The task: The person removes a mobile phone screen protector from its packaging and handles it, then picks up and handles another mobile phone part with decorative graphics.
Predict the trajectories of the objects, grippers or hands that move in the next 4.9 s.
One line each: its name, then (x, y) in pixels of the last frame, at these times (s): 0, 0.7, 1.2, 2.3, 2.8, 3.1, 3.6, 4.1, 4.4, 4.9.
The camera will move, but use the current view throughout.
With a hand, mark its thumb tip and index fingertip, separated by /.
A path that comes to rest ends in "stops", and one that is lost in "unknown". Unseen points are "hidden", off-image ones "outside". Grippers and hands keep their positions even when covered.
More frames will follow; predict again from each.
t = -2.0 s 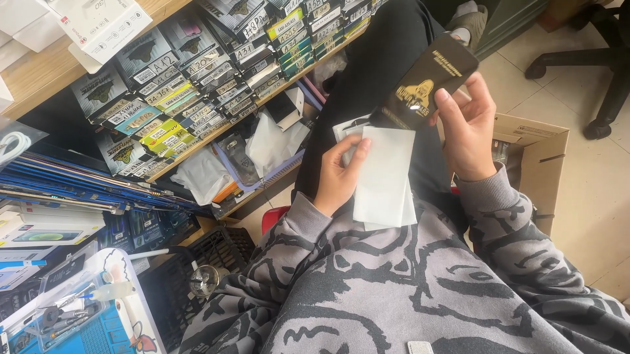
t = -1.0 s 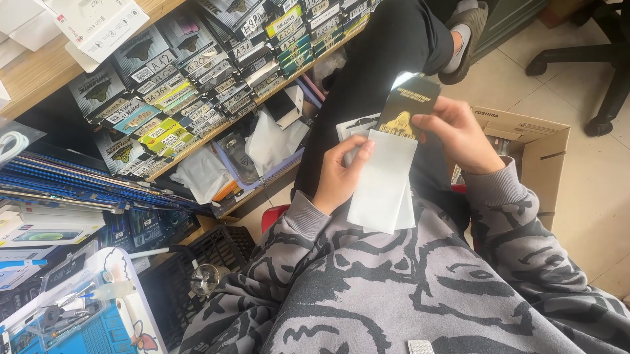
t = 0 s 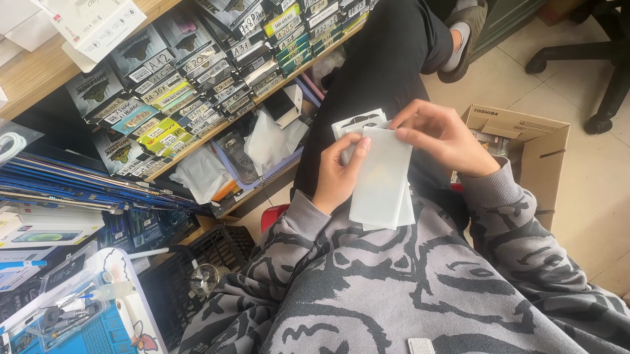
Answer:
white translucent sleeve: (381, 178) (453, 125) hidden hidden hidden hidden hidden hidden hidden hidden
second white translucent sleeve: hidden (390, 178) (390, 176) (392, 173) (388, 175) (385, 174) (390, 145) (391, 152) (389, 156) (394, 159)
stack of white packets: (372, 167) (379, 163) (382, 161) (385, 159) (378, 163) (375, 163) (373, 169) stops
left hand: (367, 142)/(373, 143) (372, 146)/(381, 145) (375, 145)/(386, 141) (377, 142)/(388, 140) (376, 146)/(384, 139) (380, 147)/(383, 134) (371, 144)/(362, 116) (382, 156)/(377, 148) (382, 159)/(378, 153) (386, 163)/(379, 157)
right hand: (395, 133)/(388, 126) (500, 93)/(498, 84) (537, 181)/(539, 183) (499, 215)/(499, 209) (487, 131)/(490, 124) (421, 124)/(411, 110) (418, 103)/(417, 89) (428, 94)/(419, 96) (415, 106)/(413, 105) (420, 104)/(418, 107)

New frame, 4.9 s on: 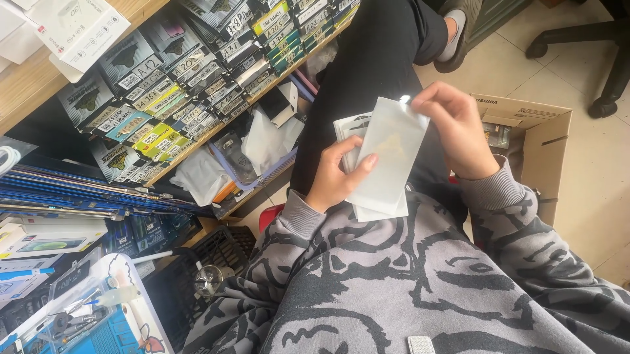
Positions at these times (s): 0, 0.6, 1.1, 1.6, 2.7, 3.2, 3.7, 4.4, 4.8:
second white translucent sleeve: (389, 155) (393, 156) (386, 148) (376, 159) (372, 157) stops
second black screen protector with gold gorilla logo: hidden (424, 85) (479, 72) (411, 106) (404, 99) (406, 101) (397, 91) (396, 92) (401, 94)
left hand: (380, 160)/(373, 153) (380, 157)/(375, 151) (370, 149)/(377, 137) (368, 148)/(375, 144) (363, 143)/(368, 138) (362, 145)/(368, 141) (357, 141)/(362, 134) stops
right hand: (413, 99)/(410, 102) (442, 80)/(438, 90) (491, 102)/(519, 52) (430, 83)/(441, 53) (407, 119)/(392, 85) (411, 108)/(404, 68) (393, 167)/(362, 145) (395, 142)/(374, 105) (406, 123)/(387, 110)

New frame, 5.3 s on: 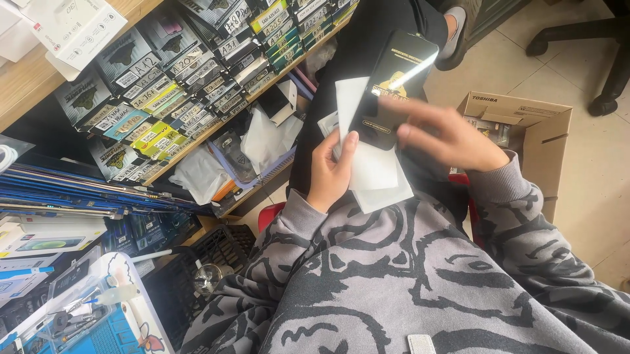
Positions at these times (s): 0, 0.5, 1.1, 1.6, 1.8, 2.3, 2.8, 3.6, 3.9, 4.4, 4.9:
second black screen protector with gold gorilla logo: (394, 88) (393, 86) (398, 91) (403, 97) (406, 99) (410, 99) (405, 97) (401, 95) (401, 94) (402, 97) (396, 89)
left hand: (356, 136)/(360, 128) (355, 137)/(360, 129) (357, 138)/(363, 141) (361, 143)/(367, 135) (362, 144)/(368, 136) (367, 143)/(371, 135) (363, 140)/(368, 133) (361, 139)/(366, 133) (361, 138)/(365, 130) (363, 139)/(367, 133) (357, 136)/(362, 128)
right hand: (396, 129)/(376, 98) (405, 131)/(385, 128) (402, 136)/(379, 106) (423, 95)/(424, 50) (416, 101)/(421, 51) (402, 126)/(385, 99) (393, 146)/(370, 116) (403, 121)/(390, 80) (394, 162)/(367, 147) (429, 95)/(447, 34) (397, 162)/(373, 151)

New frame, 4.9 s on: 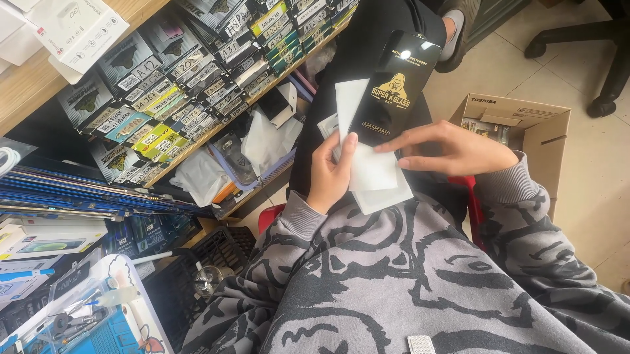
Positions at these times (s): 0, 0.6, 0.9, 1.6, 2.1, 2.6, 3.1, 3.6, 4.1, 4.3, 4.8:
second black screen protector with gold gorilla logo: (395, 90) (399, 98) (398, 96) (403, 103) (405, 101) (403, 103) (401, 98) stops
right hand: (395, 163)/(372, 152) (421, 100)/(437, 42) (396, 153)/(370, 123) (420, 96)/(440, 38) (387, 162)/(361, 138) (415, 103)/(424, 46) (391, 155)/(367, 144) (419, 100)/(418, 55) (395, 163)/(371, 163) (402, 136)/(381, 129) (417, 107)/(414, 61)

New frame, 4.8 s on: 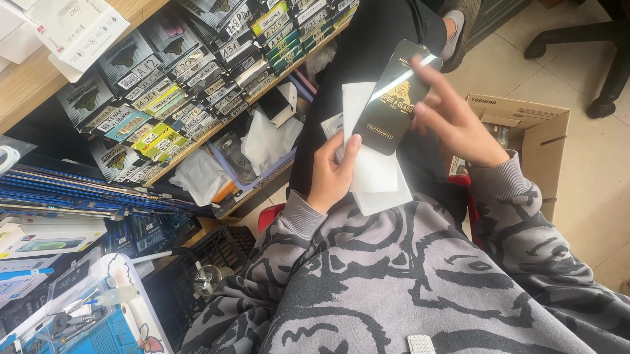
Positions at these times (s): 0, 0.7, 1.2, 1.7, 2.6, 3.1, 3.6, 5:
second white translucent sleeve: (369, 152) (370, 153) (372, 155) (368, 152) (376, 173) stops
second black screen protector with gold gorilla logo: (398, 97) (400, 98) (405, 99) (404, 116) (438, 67) (424, 73) (394, 98) hidden
stack of white packets: (370, 169) (370, 170) (371, 170) (370, 170) (366, 162) (367, 165) (367, 166) (367, 157)
left hand: (357, 142)/(363, 132) (360, 140)/(363, 134) (364, 140)/(368, 136) (353, 135)/(367, 133) (364, 144)/(373, 135) (369, 143)/(375, 144) (372, 146)/(377, 143) (352, 140)/(365, 146)
right hand: (418, 107)/(415, 61) (399, 140)/(377, 122) (415, 105)/(411, 88) (400, 122)/(399, 119) (445, 75)/(441, 55) (424, 91)/(418, 69) (400, 109)/(400, 63) (393, 142)/(393, 125)

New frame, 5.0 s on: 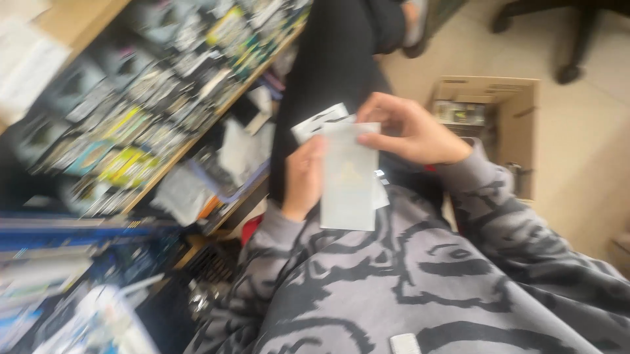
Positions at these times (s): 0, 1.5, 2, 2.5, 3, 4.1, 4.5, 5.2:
third white translucent sleeve: hidden (355, 167) (346, 162) (348, 150) (347, 162) (346, 163) (340, 160) (330, 161)
screen protector with gold warrior graphic: hidden hidden hidden hidden hidden (395, 72) (370, 95) (340, 97)
stack of white packets: (337, 157) (343, 155) (334, 156) (329, 166) (333, 165) (334, 168) stops
left hand: (319, 143)/(334, 146) (325, 136)/(346, 142) (326, 145)/(336, 135) (326, 141)/(315, 115) (341, 154)/(340, 150) (336, 157)/(345, 151) (339, 153)/(339, 167) (321, 144)/(329, 160)
right hand: (357, 141)/(355, 124) (475, 183)/(480, 174) (420, 89)/(409, 83) (362, 99)/(359, 100) (352, 107)/(351, 113) (424, 50)/(432, 77) (384, 73)/(391, 88) (342, 133)/(317, 114)

